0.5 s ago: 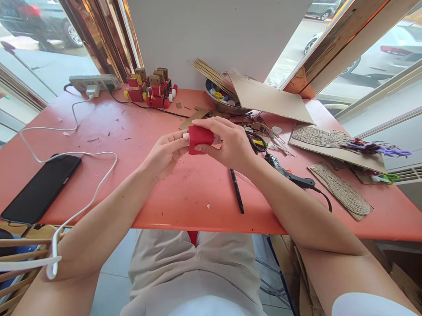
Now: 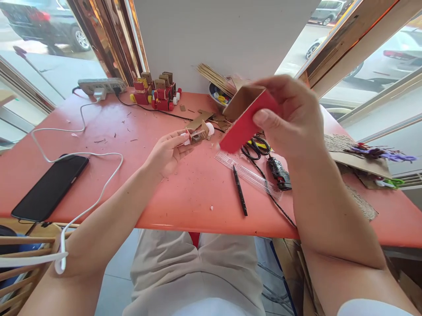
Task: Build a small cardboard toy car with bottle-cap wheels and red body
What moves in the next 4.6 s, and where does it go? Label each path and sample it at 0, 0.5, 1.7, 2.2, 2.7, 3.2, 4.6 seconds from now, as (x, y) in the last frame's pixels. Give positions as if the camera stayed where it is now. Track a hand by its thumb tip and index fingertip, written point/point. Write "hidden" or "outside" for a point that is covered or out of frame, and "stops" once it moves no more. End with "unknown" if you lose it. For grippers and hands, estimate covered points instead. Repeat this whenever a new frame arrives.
red-faced folded cardboard strip: (247, 117) (201, 174) stops
black-handled scissors: (257, 146) (257, 146) (237, 135) (226, 140) (228, 140) (228, 140) (249, 135)
left hand: (190, 134)/(191, 132) (185, 131)/(182, 130) (195, 136)/(188, 136) (197, 138)/(189, 137) (197, 139)/(190, 137) (199, 141)/(192, 139) (195, 139)/(191, 137)
right hand: (238, 122)/(234, 101) (208, 161)/(205, 161) (228, 151)/(234, 147) (220, 154)/(229, 147) (220, 149)/(232, 146) (224, 147)/(233, 147) (240, 139)/(248, 139)

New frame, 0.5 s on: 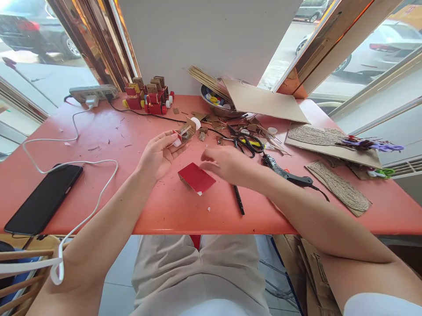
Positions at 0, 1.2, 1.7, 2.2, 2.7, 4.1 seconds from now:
black-handled scissors: (247, 141) (228, 136) (217, 141) (219, 141) (220, 141) (242, 134)
left hand: (178, 134)/(175, 133) (188, 139)/(181, 139) (190, 141)/(182, 139) (190, 142)/(183, 140) (191, 143)/(185, 142) (188, 142)/(184, 140)
right hand: (203, 162)/(201, 162) (222, 151)/(227, 147) (214, 154)/(223, 148) (214, 150)/(226, 147) (218, 148)/(227, 147) (234, 139)/(242, 138)

